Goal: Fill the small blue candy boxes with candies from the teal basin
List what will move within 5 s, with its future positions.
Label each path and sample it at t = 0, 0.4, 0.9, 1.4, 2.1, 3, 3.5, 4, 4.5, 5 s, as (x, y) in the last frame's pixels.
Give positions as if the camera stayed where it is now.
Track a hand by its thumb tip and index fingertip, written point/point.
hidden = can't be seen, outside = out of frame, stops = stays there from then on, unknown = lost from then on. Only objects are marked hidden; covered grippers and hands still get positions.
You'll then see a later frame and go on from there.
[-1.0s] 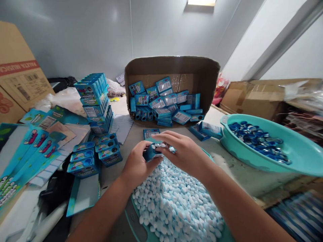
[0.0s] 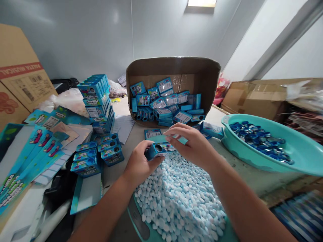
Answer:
small blue candy box: (159, 149) (160, 150) (159, 151) (152, 150) (157, 149) (105, 156) (109, 166) (115, 170) (117, 163) (113, 161)
left hand: (171, 154)/(166, 145) (171, 154)/(166, 146) (171, 154)/(166, 146) (169, 151)/(164, 144) (170, 152)/(164, 143) (117, 158)/(110, 146) (121, 164)/(114, 156) (120, 180)/(126, 173) (125, 164)/(130, 160) (123, 160)/(124, 155)
right hand: (175, 135)/(172, 135) (178, 143)/(182, 147) (180, 146)/(179, 151) (169, 144)/(163, 145) (177, 139)/(172, 143) (167, 141)/(161, 138) (163, 153)/(158, 150) (164, 156)/(159, 151) (166, 157)/(158, 150) unknown

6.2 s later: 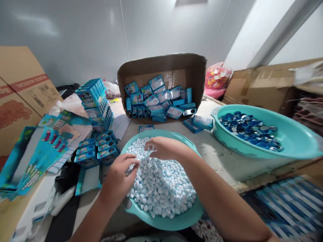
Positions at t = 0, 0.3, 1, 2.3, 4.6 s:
small blue candy box: hidden hidden (138, 146) (128, 145) (152, 150)
left hand: (144, 161)/(148, 162) (156, 162)/(160, 158) (154, 146)/(147, 134) (140, 139)/(130, 133) (159, 151)/(159, 140)
right hand: (160, 153)/(154, 149) (160, 119)/(157, 109) (154, 145)/(154, 142) (158, 177)/(147, 175) (175, 117)/(175, 121)

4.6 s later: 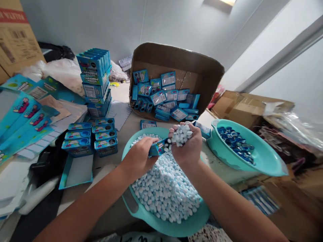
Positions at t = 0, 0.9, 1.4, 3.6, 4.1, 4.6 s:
handful of white and blue candies: (181, 135) (171, 144) hidden hidden hidden hidden
right hand: (196, 119)/(193, 123) (186, 126)/(175, 124) (172, 137)/(168, 136) unknown

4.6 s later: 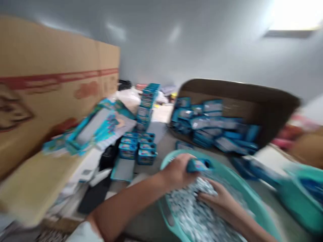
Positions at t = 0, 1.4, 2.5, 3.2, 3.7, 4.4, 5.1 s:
small blue candy box: (199, 166) (200, 170) stops
handful of white and blue candies: (206, 188) (223, 159) (226, 161) (225, 160) (221, 161) (219, 162) (218, 162)
left hand: (213, 174)/(209, 162) (209, 176)/(209, 165) stops
right hand: (203, 186)/(202, 176) (230, 148)/(242, 149) (238, 152)/(245, 157) (238, 151)/(244, 157) (239, 151)/(242, 159) (243, 148)/(245, 161) (240, 148)/(238, 157)

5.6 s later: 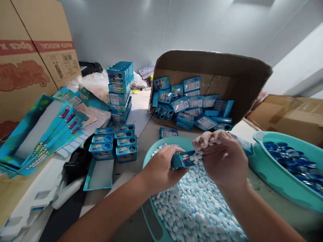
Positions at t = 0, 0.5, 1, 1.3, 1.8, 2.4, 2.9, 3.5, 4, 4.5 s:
small blue candy box: (184, 159) (181, 160) (181, 154) (181, 153) (178, 155) (179, 154) (179, 154) (178, 155) (178, 153) (176, 152)
left hand: (195, 165)/(194, 150) (194, 165)/(194, 151) (194, 162)/(192, 150) (195, 160)/(191, 149) (194, 160)/(192, 149) (195, 159)/(191, 149) (194, 159)/(191, 149) (194, 159)/(191, 148) (195, 159)/(190, 147) (196, 150)/(181, 139)
right hand: (228, 129)/(222, 142) (230, 129)/(221, 141) (219, 129)/(200, 139) (212, 131)/(199, 125) (195, 147)/(194, 146) (202, 145)/(198, 148) (200, 142)/(195, 141) (196, 150)/(189, 148) (196, 144)/(190, 136) (194, 135)/(188, 134)

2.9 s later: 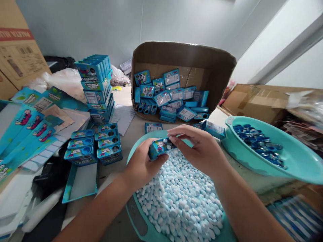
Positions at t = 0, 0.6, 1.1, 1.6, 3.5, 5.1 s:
small blue candy box: (161, 148) (160, 149) (159, 148) (153, 151) (107, 170) hidden
left hand: (176, 151)/(173, 141) (176, 151)/(173, 141) (176, 150)/(172, 140) (174, 143)/(162, 133) (117, 165)/(115, 153) (126, 154)/(121, 151)
right hand: (179, 134)/(175, 133) (175, 142)/(170, 141) (175, 136)/(171, 128) (174, 128)/(170, 127) unknown

